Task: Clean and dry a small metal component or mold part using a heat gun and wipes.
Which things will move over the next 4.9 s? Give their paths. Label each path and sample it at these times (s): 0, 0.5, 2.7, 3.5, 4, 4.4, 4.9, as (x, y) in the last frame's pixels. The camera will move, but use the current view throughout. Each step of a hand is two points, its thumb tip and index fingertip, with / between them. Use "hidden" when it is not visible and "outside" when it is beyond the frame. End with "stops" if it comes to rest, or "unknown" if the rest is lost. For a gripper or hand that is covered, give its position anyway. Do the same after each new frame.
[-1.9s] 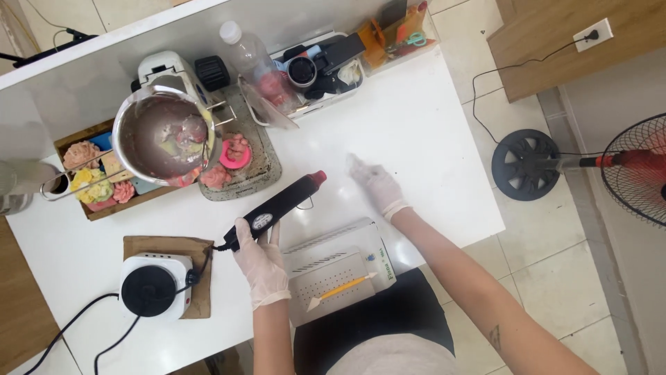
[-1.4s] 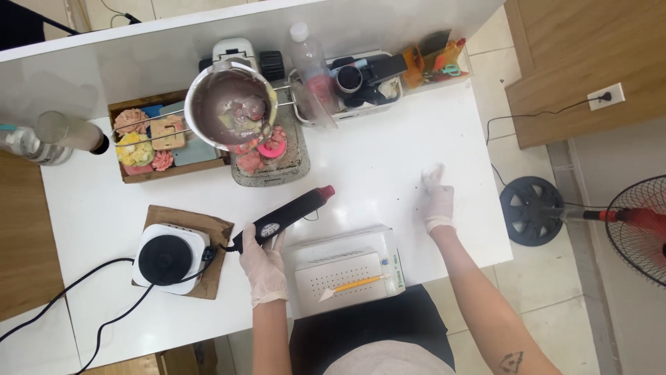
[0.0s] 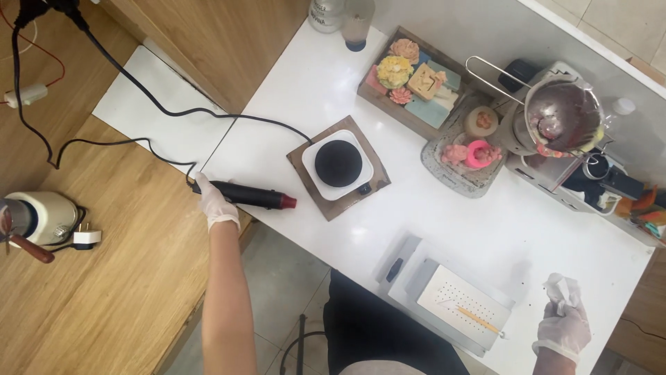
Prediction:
black heat gun with red nozzle: (245, 195) (224, 197) (222, 181) stops
black handheld mini fan: (612, 177) (612, 177) (653, 190) (554, 262) (468, 251) (516, 262) (645, 277)
white wipe: (560, 289) (566, 310) hidden hidden hidden hidden outside
crumpled off-white tissue: (609, 200) (609, 200) (609, 200) (609, 200) (616, 211) (626, 208) (634, 202)
left hand: (197, 172)/(212, 177) (192, 162)/(171, 192) (405, 313)/(396, 289) (561, 284)/(550, 265) (456, 274)/(462, 273) (494, 278)/(518, 291) (604, 283)/(618, 273)
right hand: (568, 308)/(571, 293) (585, 330)/(581, 315) (652, 222)/outside (574, 291)/(557, 275) (623, 213)/(624, 218) (631, 208)/(630, 213) outside

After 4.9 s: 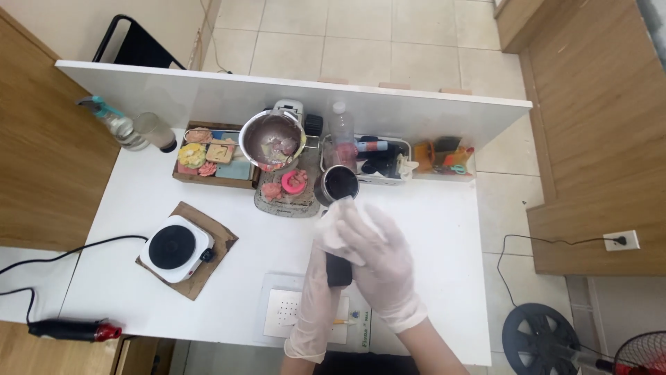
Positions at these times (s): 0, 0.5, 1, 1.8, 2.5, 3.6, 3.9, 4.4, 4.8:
black heat gun with red nozzle: (75, 330) (75, 330) (75, 330) (75, 330) (75, 330) (75, 330) (75, 330) (75, 330) (103, 316)
black handheld mini fan: (338, 221) (334, 199) (327, 208) (302, 233) (244, 301) (292, 306) (295, 302) (295, 297) (300, 292)
yellow sculpting tool with white tips: (340, 322) (340, 322) (340, 322) (340, 322) (340, 322) (374, 245) (392, 243) stops
white wipe: (338, 224) (319, 231) (310, 282) (349, 319) (335, 317) (361, 263) (307, 273) (299, 268) (332, 290)
left hand: (312, 241)/(339, 226) (320, 240)/(333, 220) (329, 255)/(334, 238) (276, 260)/(309, 236) (235, 328)/(256, 296) (288, 324)/(280, 306) (291, 329)/(272, 303) (128, 315)/(117, 324) (75, 301)/(77, 311)
right hand: (351, 246)/(345, 220) (333, 266)/(327, 228) (319, 298)/(319, 264) (378, 300)/(354, 298) (326, 321)/(327, 304) (349, 265)/(354, 263) (299, 280)/(303, 275) (282, 271)/(295, 269) (324, 284)/(338, 281)

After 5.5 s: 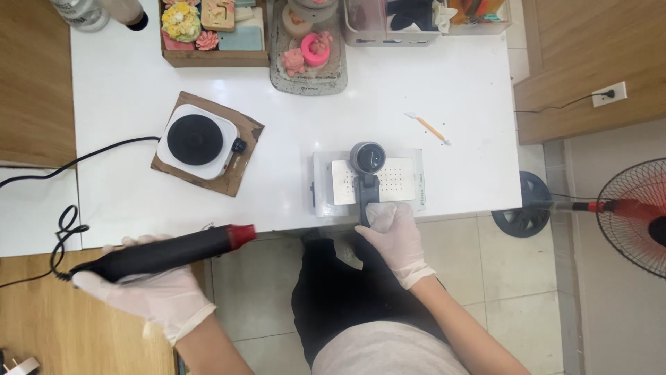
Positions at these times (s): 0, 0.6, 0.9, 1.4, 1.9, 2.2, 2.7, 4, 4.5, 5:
black heat gun with red nozzle: (164, 254) (303, 200) (329, 195) (397, 173) (418, 161) (424, 158) (425, 161) (208, 227) (166, 224) (178, 202)
white wipe: (381, 217) (395, 215) (399, 213) (388, 214) (389, 216) (390, 218) (397, 214) (415, 202) (402, 194) (396, 182)
left hand: (72, 282)/(114, 252) (229, 213)/(250, 189) (255, 219)/(252, 194) (326, 197)/(303, 182) (335, 195)/(313, 180) (334, 191)/(312, 178) (323, 191)/(298, 179) (130, 240)/(148, 222) (117, 227)/(139, 245) (178, 228)/(182, 242)
right hand: (360, 230)/(382, 214) (382, 229)/(395, 213) (388, 226)/(400, 215) (378, 226)/(387, 211) (381, 227)/(391, 216) (382, 227)/(392, 217) (388, 222)/(397, 213) (423, 196)/(415, 200) (410, 191)/(409, 185) (403, 187)/(403, 177)

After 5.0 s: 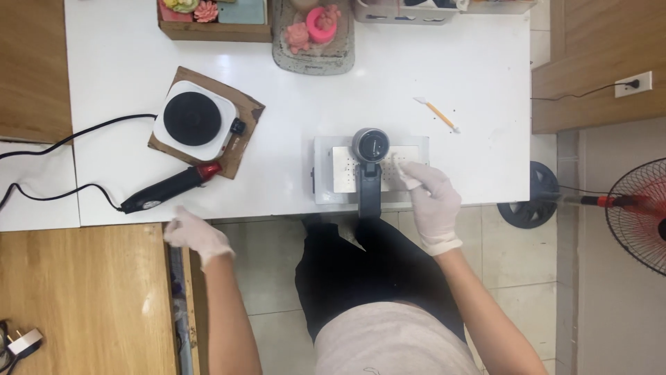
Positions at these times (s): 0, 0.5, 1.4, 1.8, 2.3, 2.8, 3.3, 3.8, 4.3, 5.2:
black handheld mini fan: (369, 173) (362, 171) (375, 143) (381, 137) (375, 144) (368, 132) (357, 148) (389, 152) (370, 159) (379, 160)
white wipe: (401, 172) (365, 190) (387, 185) (385, 175) (375, 188) (391, 226) (420, 197) (437, 172) (446, 164) (446, 169)
left hand: (181, 207)/(184, 221) (352, 194)/(371, 185) (345, 171)/(370, 162) (365, 175)/(375, 156) (369, 178)/(378, 171) (339, 164)/(364, 160) (337, 172)/(359, 177) (399, 196)/(372, 157) (360, 196)/(352, 160) (227, 168)/(229, 164)
right hand: (408, 178)/(408, 167) (377, 212)/(362, 195) (391, 206)/(383, 177) (390, 199)/(384, 171) (389, 207)/(374, 180) (404, 240)/(377, 226) (458, 187)/(417, 176) (456, 182)/(439, 161) (465, 172)/(456, 157) (466, 174)/(457, 160)

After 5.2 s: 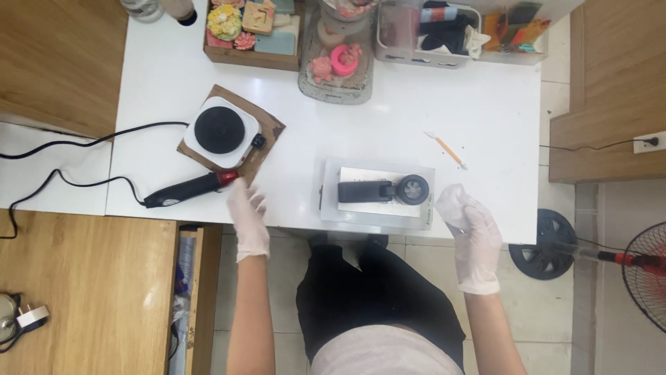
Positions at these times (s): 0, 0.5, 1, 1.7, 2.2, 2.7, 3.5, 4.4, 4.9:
black heat gun with red nozzle: (190, 189) (195, 187) (210, 231) (332, 173) (339, 177) (342, 182) (355, 190) (409, 172) (420, 157)
white wipe: (453, 204) (459, 203) (476, 219) (471, 211) (471, 212) (469, 214) stops
left hand: (248, 182)/(250, 180) (171, 181)/(177, 205) (151, 231)/(177, 224) (278, 167)/(279, 150) (297, 163)/(284, 153) (309, 171)/(289, 159) (322, 183)/(298, 166) (365, 158)/(346, 142) (373, 139)/(352, 126)
right hand: (472, 210)/(463, 196) (478, 209)/(472, 195) (493, 226)/(491, 212) (487, 217)/(481, 203) (486, 217)/(480, 203) (484, 221)/(479, 205) (484, 221)/(478, 207) (487, 223)/(481, 208) (489, 223)/(483, 209)

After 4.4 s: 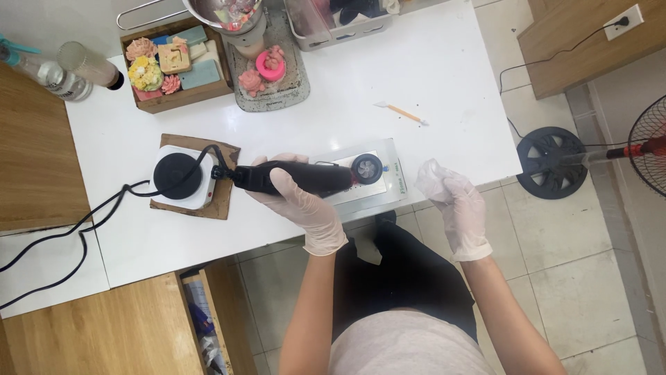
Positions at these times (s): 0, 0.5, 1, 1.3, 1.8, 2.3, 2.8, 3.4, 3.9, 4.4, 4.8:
black heat gun with red nozzle: (293, 178) (295, 160) (301, 153) (311, 151) (312, 141) (324, 140) (327, 149) (324, 161) (312, 166) (306, 151) (309, 149)
left hand: (270, 172)/(262, 159) (270, 151)/(260, 142) (274, 141)/(264, 129) (289, 136)/(278, 124) (294, 129)/(281, 119) (302, 123)/(293, 115) (307, 131)/(299, 122) (303, 142)/(296, 131) (292, 153)/(281, 138) (285, 139)/(274, 126) (284, 134)/(274, 123)

